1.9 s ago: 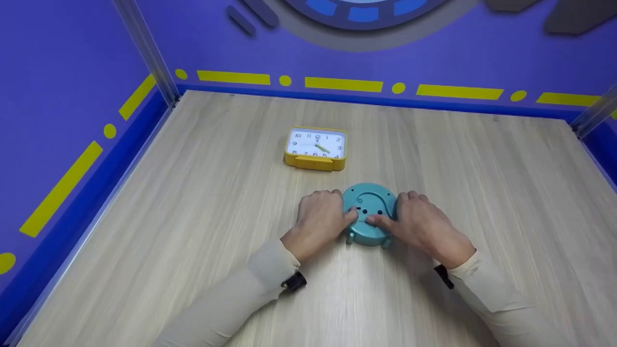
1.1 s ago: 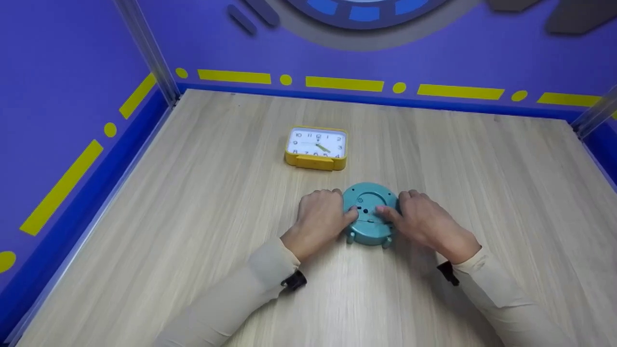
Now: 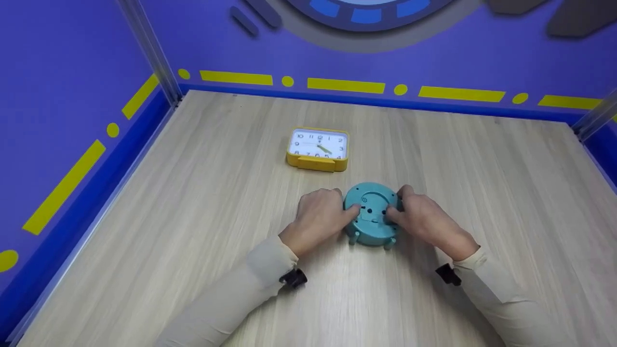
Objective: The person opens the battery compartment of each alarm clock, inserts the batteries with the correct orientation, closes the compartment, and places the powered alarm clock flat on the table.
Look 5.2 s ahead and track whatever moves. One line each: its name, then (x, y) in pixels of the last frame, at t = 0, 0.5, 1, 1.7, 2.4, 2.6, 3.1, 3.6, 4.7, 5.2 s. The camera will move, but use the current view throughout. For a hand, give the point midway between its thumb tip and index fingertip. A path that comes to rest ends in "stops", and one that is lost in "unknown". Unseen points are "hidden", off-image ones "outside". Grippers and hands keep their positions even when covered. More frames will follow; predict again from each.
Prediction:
round teal alarm clock: (372, 212) (374, 210) (373, 206) (376, 205) (383, 204) (382, 203) (380, 202) (378, 200) (383, 201) (383, 204)
left hand: (351, 214) (355, 216) (355, 206) (363, 198) (367, 200) (364, 208) (361, 215) (357, 212) (361, 219) (360, 220)
right hand: (397, 209) (400, 206) (397, 196) (385, 199) (390, 197) (391, 195) (392, 191) (396, 188) (412, 190) (416, 202)

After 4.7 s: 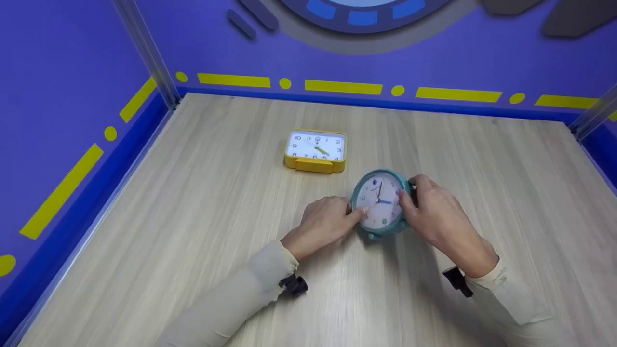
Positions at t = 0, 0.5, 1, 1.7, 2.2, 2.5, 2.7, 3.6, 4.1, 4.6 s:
round teal alarm clock: (381, 202) (380, 205) (379, 207) (378, 212) (376, 214) (376, 215) (376, 215) (377, 206) (381, 199) (389, 186)
left hand: (359, 220) (358, 221) (358, 221) (357, 219) (353, 216) (349, 217) (352, 220) (354, 207) (359, 198) (369, 189)
right hand: (409, 191) (413, 203) (413, 209) (408, 218) (408, 220) (411, 221) (412, 222) (412, 212) (416, 199) (421, 187)

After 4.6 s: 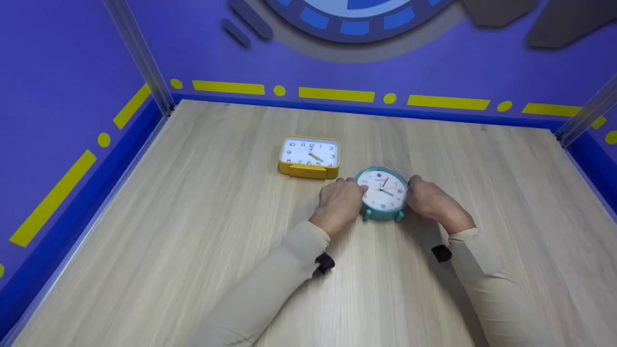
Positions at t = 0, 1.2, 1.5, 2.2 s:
round teal alarm clock: (382, 192) (394, 172) (395, 169) (396, 167)
left hand: (362, 194) (376, 172) (376, 169) (377, 165)
right hand: (413, 193) (425, 174) unknown

